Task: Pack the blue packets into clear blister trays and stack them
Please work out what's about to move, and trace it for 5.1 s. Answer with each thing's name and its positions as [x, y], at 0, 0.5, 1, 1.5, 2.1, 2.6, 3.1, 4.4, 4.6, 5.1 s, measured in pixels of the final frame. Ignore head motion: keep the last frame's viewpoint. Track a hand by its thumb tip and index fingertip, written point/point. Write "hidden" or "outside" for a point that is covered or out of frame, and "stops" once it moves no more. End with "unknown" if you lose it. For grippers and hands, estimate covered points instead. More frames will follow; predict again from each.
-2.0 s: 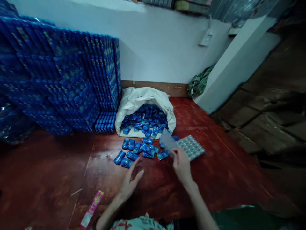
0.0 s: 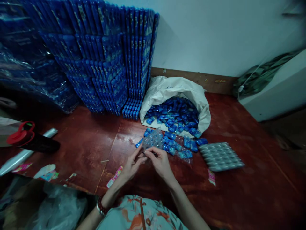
clear blister tray: [154, 141] [152, 141] [152, 150] [158, 164] [158, 164] [158, 164] [158, 164] [147, 168] [146, 171] [146, 171]
clear blister tray: hidden hidden [120, 137] [132, 138] [139, 139] [136, 136] [106, 129] stops
clear blister tray: hidden hidden hidden hidden hidden [139, 136] [128, 151] [122, 134] stops
blue packet: hidden hidden hidden hidden hidden hidden hidden [150, 151] [150, 151] [155, 159]
left hand: [145, 157]/[144, 144] [143, 157]/[138, 141] [115, 145]/[108, 141] [127, 151]/[121, 140] [130, 151]/[127, 140] [133, 150]/[125, 138] [99, 140]/[88, 136] [140, 162]/[145, 158] [144, 149]/[147, 146] [142, 148]/[144, 142]
right hand: [146, 150]/[144, 156] [145, 156]/[142, 159] [154, 161]/[152, 162] [133, 150]/[129, 152] [135, 153]/[132, 154] [140, 152]/[136, 152] [133, 166]/[129, 163] [156, 149]/[151, 147] [151, 143]/[148, 139] [160, 160]/[158, 154]

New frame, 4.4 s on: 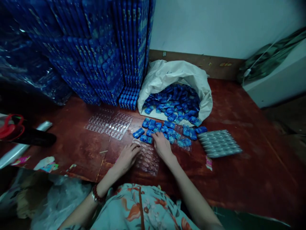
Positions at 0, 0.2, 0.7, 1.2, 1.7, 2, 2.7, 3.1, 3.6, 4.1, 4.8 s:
clear blister tray: [145, 158] [144, 161] [144, 161] [144, 161] [144, 164] [142, 161] stops
blue packet: [143, 138] [142, 138] [141, 138] [139, 151] [139, 150] [139, 149] stops
blue packet: [149, 140] [149, 140] [154, 148] [149, 150] [149, 149] stops
blue packet: [138, 133] [138, 133] [138, 133] [138, 133] [138, 133] [138, 133] [129, 137] [135, 153] [136, 151] [138, 149] [138, 149]
blue packet: hidden hidden hidden hidden hidden hidden [160, 127] [149, 154] [147, 153] [147, 149] [147, 149]
blue packet: hidden hidden hidden hidden hidden hidden [149, 123] [149, 123] [149, 123] [149, 123] [154, 131]
left hand: [138, 152]/[143, 148] [142, 139]/[146, 136] [140, 138]/[142, 132] [136, 153]/[138, 148] [140, 153]/[142, 152] [142, 148]/[143, 144] [127, 140]/[129, 134] [132, 156]/[137, 152] [139, 159]/[144, 156] [144, 127]/[142, 124] [145, 125]/[147, 120]
right hand: [154, 139]/[150, 137] [150, 133]/[146, 129] [158, 149]/[157, 143] [157, 154]/[148, 147] [150, 153]/[146, 150] [151, 151]/[147, 145] [159, 130]/[159, 127] [157, 160]/[153, 155] [151, 157]/[144, 152] [148, 122]/[153, 116] [155, 135]/[156, 129]

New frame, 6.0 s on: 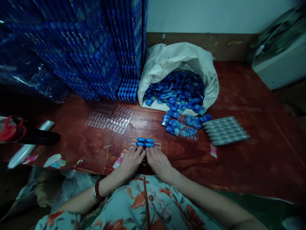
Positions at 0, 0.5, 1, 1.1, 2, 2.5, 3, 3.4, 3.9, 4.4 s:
clear blister tray: [145, 152] [144, 145] [145, 143] [145, 143] [148, 150] stops
clear blister tray: [185, 128] [185, 128] [203, 121] [243, 127] [225, 129] stops
left hand: [138, 155]/[143, 153] [142, 146]/[142, 137] [147, 141]/[145, 129] [147, 141]/[145, 129] [141, 124]/[146, 120] [167, 82]/[167, 78] unknown
right hand: [151, 154]/[147, 151] [164, 141]/[163, 131] [203, 143]/[199, 130] [216, 142]/[218, 130] [165, 108]/[166, 101] [174, 72]/[172, 75] [161, 92]/[164, 90] [158, 112]/[159, 107] [167, 137]/[163, 131] [168, 136]/[164, 131]

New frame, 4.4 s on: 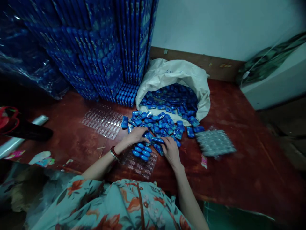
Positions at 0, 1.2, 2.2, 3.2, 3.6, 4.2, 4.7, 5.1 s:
blue packet: [145, 135] hidden [137, 158] stops
blue packet: [158, 140] hidden [146, 160] stops
blue packet: hidden hidden [140, 135] [133, 166] [134, 164] [136, 162] stops
blue packet: hidden hidden [160, 147] [147, 166] [142, 168] [145, 163] stops
blue packet: hidden hidden hidden [131, 132] [131, 132] [131, 132] [130, 129] [119, 164]
blue packet: hidden hidden hidden hidden [152, 138] [151, 138] [156, 136] [152, 170]
left hand: [149, 141]/[148, 132] [134, 165]/[138, 165] [138, 136]/[141, 134] [130, 170]/[132, 166] [130, 170]/[136, 168] [132, 157]/[135, 149] [130, 132]/[130, 128] [116, 166]/[115, 163]
right hand: [163, 142]/[160, 137] [144, 165]/[141, 165] [161, 150]/[158, 141] [151, 170]/[146, 168] [146, 172]/[140, 167] [155, 143]/[153, 140] [153, 138]/[155, 134] [157, 173]/[156, 168]

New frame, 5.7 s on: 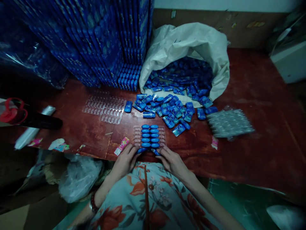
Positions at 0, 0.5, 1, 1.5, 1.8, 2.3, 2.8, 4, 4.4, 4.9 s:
clear blister tray: [149, 139] [149, 139] [153, 137] [154, 136] [154, 136] [154, 135] [152, 137] stops
blue packet: [142, 150] [145, 149] [149, 148] [148, 146] stops
blue packet: [128, 107] [128, 107] [128, 107] [128, 107] [128, 107] [128, 107] [130, 106] [129, 129] [138, 125] [142, 124]
blue packet: hidden hidden hidden hidden hidden [180, 131] [186, 127] [180, 137] [178, 138] [179, 129]
left hand: [137, 154]/[141, 149] [142, 154]/[146, 154] [142, 151]/[149, 147] [144, 149]/[151, 145] [145, 148]/[151, 144] [145, 149]/[152, 147] [132, 110]/[130, 105] [128, 130]/[128, 127] [135, 129]/[140, 124] [138, 124]/[142, 124]
right hand: [159, 156]/[155, 155] [154, 155]/[149, 154] [158, 153]/[154, 146] [157, 151]/[154, 145] [166, 146]/[162, 141] [160, 151]/[155, 145] [187, 128]/[189, 125] [182, 140]/[183, 135] [178, 143]/[179, 134] [178, 131]/[177, 128]

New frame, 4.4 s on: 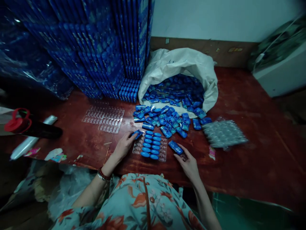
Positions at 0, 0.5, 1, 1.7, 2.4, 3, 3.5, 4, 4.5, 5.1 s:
blue packet: [175, 148] [176, 139] [171, 134] [171, 139] [168, 139] stops
blue packet: [148, 127] [148, 127] [148, 127] [148, 127] [148, 127] [148, 127] [149, 124] [124, 134] [138, 139] hidden
blue packet: hidden hidden hidden hidden hidden hidden [155, 113] [171, 146] [166, 146] [164, 146]
left hand: [133, 138]/[139, 133] [136, 133]/[141, 133] [138, 130]/[142, 130] [141, 129]/[142, 130] [141, 129]/[143, 131] [143, 127]/[144, 125] [150, 122]/[154, 119] [123, 135]/[121, 131] [133, 141]/[138, 139] [140, 144]/[144, 144]
right hand: [175, 153]/[177, 144] [175, 141]/[174, 138] [169, 135]/[168, 135] [168, 143]/[170, 136] [168, 138]/[167, 139] [163, 127]/[162, 127] [158, 116]/[156, 111] [174, 149]/[173, 146] [171, 149]/[165, 146] [170, 150]/[163, 144]

